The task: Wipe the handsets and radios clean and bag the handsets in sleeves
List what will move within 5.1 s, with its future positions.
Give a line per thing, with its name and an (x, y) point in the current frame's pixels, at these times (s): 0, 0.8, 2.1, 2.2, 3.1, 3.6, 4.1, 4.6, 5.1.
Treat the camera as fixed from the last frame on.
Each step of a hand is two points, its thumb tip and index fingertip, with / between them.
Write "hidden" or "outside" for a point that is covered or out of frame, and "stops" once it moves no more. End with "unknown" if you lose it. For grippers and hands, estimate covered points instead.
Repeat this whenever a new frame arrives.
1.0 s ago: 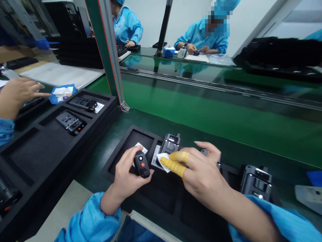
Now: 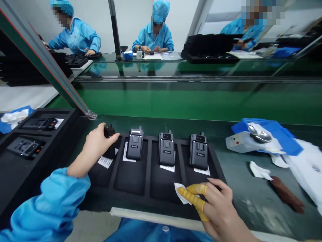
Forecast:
small white wipe: (181, 192) (298, 159) (199, 137) (200, 136) (202, 137) (213, 138) (205, 136) (212, 142) (206, 155)
left hand: (117, 135)/(106, 127) (195, 194)/(193, 177) (203, 193)/(209, 174) (203, 193)/(209, 174) (203, 193)/(209, 173) (203, 191)/(212, 172) (204, 190)/(209, 174) (205, 190)/(210, 173) (206, 192)/(210, 173)
right hand: (202, 201)/(189, 203) (311, 174)/(282, 161) (210, 142)/(205, 147) (210, 141)/(206, 146) (212, 142)/(206, 146) (225, 142)/(216, 146) (214, 141)/(208, 147) (224, 147)/(216, 154) (217, 158)/(207, 159)

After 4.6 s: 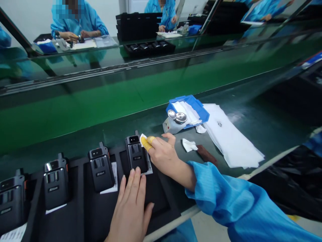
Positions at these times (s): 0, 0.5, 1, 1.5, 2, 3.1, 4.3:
small white wipe: (143, 140) (136, 159) (132, 159) (134, 159) (176, 127) (91, 152) (91, 151)
left hand: (144, 197)/(145, 175) (146, 197)/(146, 175) (146, 197)/(144, 174) (147, 197)/(145, 175) (147, 197)/(145, 175) (115, 211)/(113, 188) (115, 210)/(115, 188)
right hand: (151, 142)/(149, 149) (144, 160)/(140, 161) (140, 164)/(141, 167) (141, 165)/(141, 168) (185, 135)/(177, 138) (94, 155)/(98, 156) (96, 155)/(100, 156)

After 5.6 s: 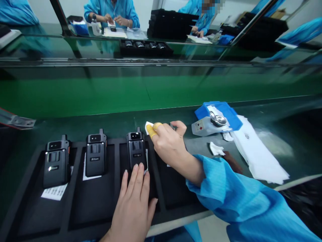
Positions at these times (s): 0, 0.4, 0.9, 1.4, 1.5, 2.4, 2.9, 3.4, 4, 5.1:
small white wipe: (148, 127) (136, 136) (152, 135) (134, 155) (140, 154) (146, 157) (142, 155) (146, 171) (107, 139) (99, 135)
left hand: (148, 193)/(149, 172) (149, 192)/(149, 172) (150, 193)/(149, 173) (148, 193)/(144, 175) (147, 193)/(144, 175) (146, 192)/(144, 175) (145, 193)/(145, 173) (146, 192)/(145, 174) (105, 193)/(101, 176) (109, 194)/(106, 173)
right hand: (152, 133)/(150, 139) (141, 140)/(141, 145) (158, 138)/(154, 142) (141, 162)/(142, 166) (146, 162)/(147, 167) (154, 165)/(152, 171) (150, 165)/(147, 169) (154, 177)/(152, 180) (115, 140)/(112, 142) (104, 139)/(110, 147)

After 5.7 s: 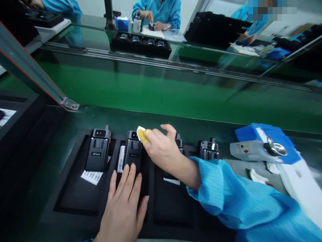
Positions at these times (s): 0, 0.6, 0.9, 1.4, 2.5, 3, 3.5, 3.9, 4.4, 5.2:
small white wipe: (140, 132) (128, 155) (140, 157) (138, 156) (94, 134) (92, 130) (113, 130) (96, 131) (96, 134) (102, 130)
left hand: (141, 193)/(142, 175) (142, 193)/(140, 177) (141, 194)/(140, 177) (141, 193)/(139, 177) (104, 184)/(101, 169) (103, 183)/(101, 168) (103, 184)/(100, 168) (103, 184)/(100, 168) (102, 184)/(99, 168) (103, 185)/(100, 166)
right hand: (146, 138)/(146, 145) (136, 163)/(135, 167) (145, 165)/(145, 171) (145, 165)/(144, 170) (97, 137)/(103, 141) (96, 137)/(102, 142) (113, 134)/(117, 141) (97, 136)/(101, 139) (102, 136)/(106, 140) (104, 136)/(106, 141)

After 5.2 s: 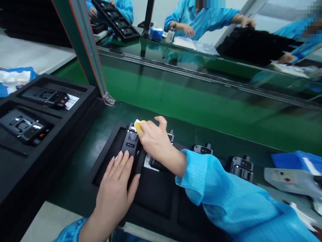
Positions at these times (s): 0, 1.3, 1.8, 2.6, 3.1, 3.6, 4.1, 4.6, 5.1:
small white wipe: (137, 124) (134, 145) (137, 146) outside (313, 239) (301, 240) stops
small white wipe: (304, 218) (304, 218) (304, 218) (304, 218) (304, 218) (314, 216) outside outside outside
right hand: (140, 130)/(139, 135) (136, 152)/(138, 158) (139, 153)/(140, 157) outside outside/(319, 241) outside/(314, 225) outside outside outside

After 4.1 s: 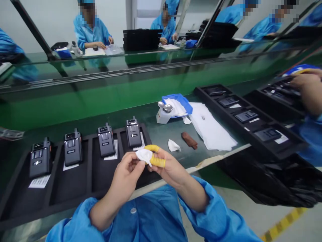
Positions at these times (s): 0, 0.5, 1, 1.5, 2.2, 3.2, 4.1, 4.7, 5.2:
small white wipe: (144, 156) (135, 170) (136, 169) (133, 166) (142, 163) (130, 124) (137, 121) (135, 121) (145, 120)
left hand: (145, 159)/(145, 157) (128, 172)/(127, 179) (118, 170)/(117, 173) (131, 174)/(137, 161) (131, 160)/(142, 160) (140, 164)/(143, 150) stops
right hand: (148, 159)/(145, 149) (139, 166)/(142, 167) (140, 164)/(144, 151) (133, 174)/(131, 156) (154, 162)/(146, 159) (133, 124)/(133, 125) (143, 121)/(143, 130) (139, 122)/(140, 130) (150, 120)/(149, 127)

